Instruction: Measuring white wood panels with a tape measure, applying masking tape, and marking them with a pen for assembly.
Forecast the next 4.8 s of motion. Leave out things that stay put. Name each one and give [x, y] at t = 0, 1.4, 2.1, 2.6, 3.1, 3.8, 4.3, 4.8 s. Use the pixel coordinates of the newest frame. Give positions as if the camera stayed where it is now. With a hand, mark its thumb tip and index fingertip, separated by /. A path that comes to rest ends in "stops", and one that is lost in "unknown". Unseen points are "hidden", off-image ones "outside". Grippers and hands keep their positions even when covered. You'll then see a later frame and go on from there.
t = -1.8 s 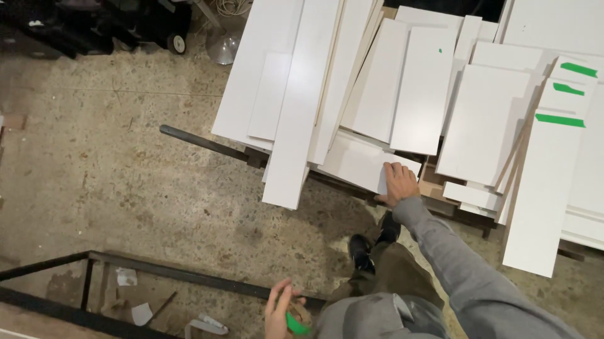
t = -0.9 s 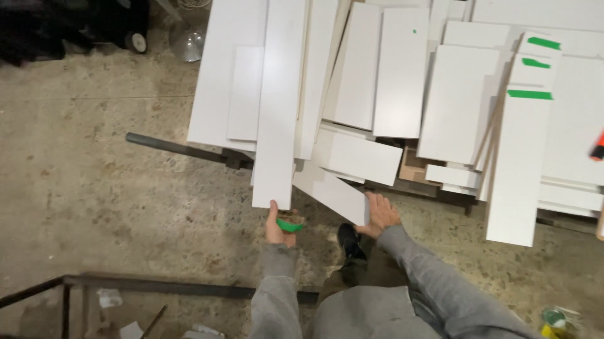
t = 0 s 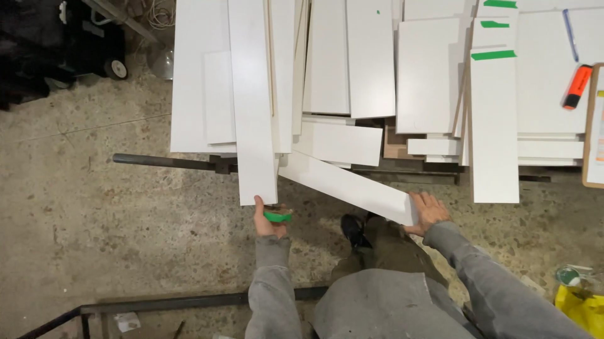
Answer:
green masking tape roll: [277, 215] [255, 232] [371, 133] [391, 83] [403, 81] stops
plain narrow white plank: [347, 186] [321, 160] [331, 158] stops
white panel with long straight green tape: [494, 126] [494, 126] [494, 126] [494, 126] [498, 113] [522, 129] [557, 107] [520, 114]
white panel with short torn green tape: [494, 37] [494, 37] [494, 37] [494, 37] [494, 37] [500, 84] [549, 81] [561, 67]
white panel with pointed green tape: [497, 8] [497, 8] [497, 8] [497, 8] [497, 8] [497, 8] [497, 8] [454, 83]
left hand: [254, 199]/[270, 196] [234, 213]/[248, 208] [398, 127]/[376, 114] [422, 88]/[413, 57] [484, 110]/[461, 104] [478, 101]/[460, 97] [508, 94]/[492, 89] [475, 112]/[464, 99]
right hand: [406, 232]/[412, 195] [369, 180]/[360, 156] [491, 212]/[513, 195] [550, 126]/[559, 120] [495, 121]/[518, 101] [534, 128]/[536, 132] [568, 102]/[576, 102] [535, 106]/[539, 103]

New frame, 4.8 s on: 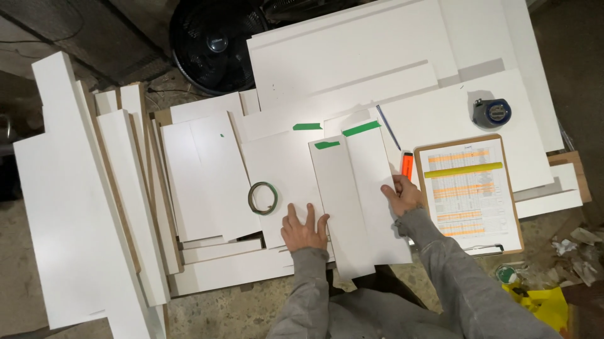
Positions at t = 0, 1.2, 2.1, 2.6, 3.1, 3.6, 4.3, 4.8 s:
white panel with long straight green tape: [377, 193] [373, 154] stops
white panel with pointed green tape: [302, 188] [311, 196] [299, 172] stops
blue ballpoint pen: [388, 127] [390, 130] [400, 123] [384, 131] [348, 185] [352, 185] [375, 203] [349, 235]
left hand: [324, 215]/[312, 203] [345, 215]/[312, 203] [290, 177]/[277, 165] [286, 146]/[273, 114] [290, 137]/[281, 111] [290, 142]/[277, 111] [285, 146]/[273, 116] [236, 144]/[231, 127]
right hand: [383, 186]/[391, 177] [394, 146]/[404, 141] [404, 129]/[412, 123] [383, 137]/[387, 139] [356, 186]/[357, 188] [360, 183]/[358, 189] [373, 191]/[365, 194] [336, 213]/[333, 209]

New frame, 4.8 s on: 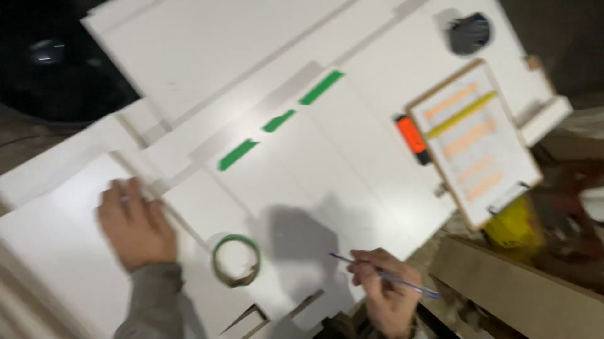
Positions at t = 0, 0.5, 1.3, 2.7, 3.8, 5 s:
blue ballpoint pen: [385, 275] [272, 164] [273, 161] [276, 161] stops
left hand: [155, 203]/[133, 182] [153, 195]/[128, 171] [160, 195]/[135, 169] stops
right hand: [366, 260]/[357, 253] [239, 161]/[239, 152] [237, 153]/[239, 147] [240, 151]/[243, 146] [242, 149]/[244, 144] [243, 145]/[245, 141]

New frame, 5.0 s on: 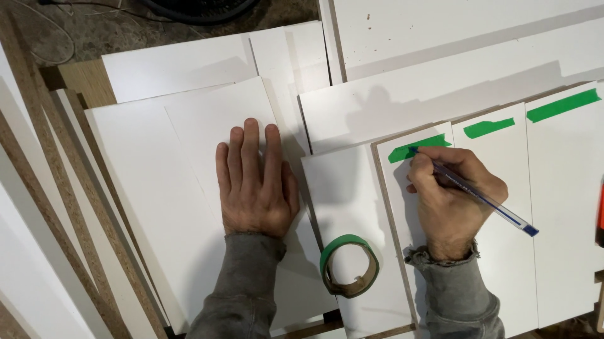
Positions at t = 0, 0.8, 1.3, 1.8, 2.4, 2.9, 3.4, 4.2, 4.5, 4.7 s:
blue ballpoint pen: [474, 191] [474, 189] [478, 189] [478, 189] [485, 187] [485, 185] [484, 186] [491, 182] stops
right hand: [423, 152]/[426, 147] [424, 151]/[424, 147] [426, 152]/[429, 148] [426, 151]/[427, 148] [432, 152]/[432, 145] [433, 148]/[432, 143] [434, 146]/[435, 141] [439, 146]/[436, 146] [440, 143]/[440, 139] [439, 143]/[438, 141]

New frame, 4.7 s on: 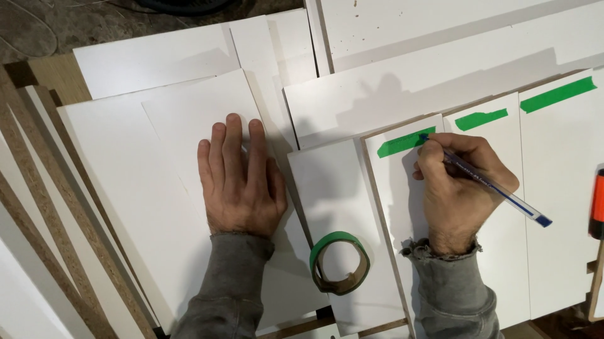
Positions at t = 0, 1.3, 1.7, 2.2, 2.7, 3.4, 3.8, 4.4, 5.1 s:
blue ballpoint pen: [486, 180] [489, 176] [493, 176] [535, 186] [558, 159] [555, 162] [549, 160] [550, 158] [553, 156]
right hand: [434, 140]/[433, 139] [439, 135]/[437, 135] [443, 134]/[440, 136] [484, 146]/[479, 143] [494, 129]/[492, 130] [490, 128]/[489, 129] [485, 126]/[482, 127] [486, 122]/[482, 127] [492, 119]/[487, 124]

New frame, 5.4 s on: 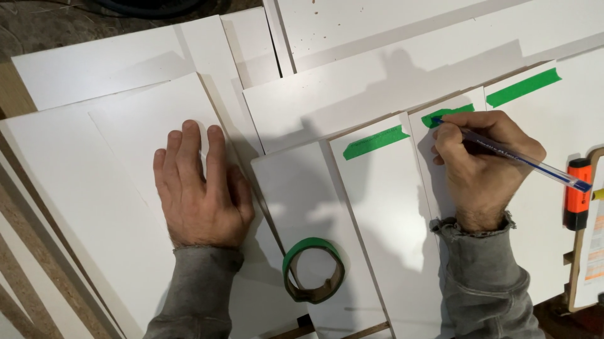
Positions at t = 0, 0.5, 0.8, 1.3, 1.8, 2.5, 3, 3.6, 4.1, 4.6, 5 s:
blue ballpoint pen: [512, 154] [513, 155] [516, 154] [520, 153] [526, 152] [524, 147] [528, 149] [528, 149] [531, 148] [579, 126] [571, 130]
right hand: [452, 119]/[448, 126] [454, 119]/[451, 119] [457, 117]/[454, 117] [458, 121]/[454, 122] [465, 117]/[463, 116] [462, 119]/[457, 121] [466, 112]/[463, 113] [467, 111]/[463, 113] [469, 108]/[466, 111] [523, 107]/[519, 108] [507, 101]/[504, 100]

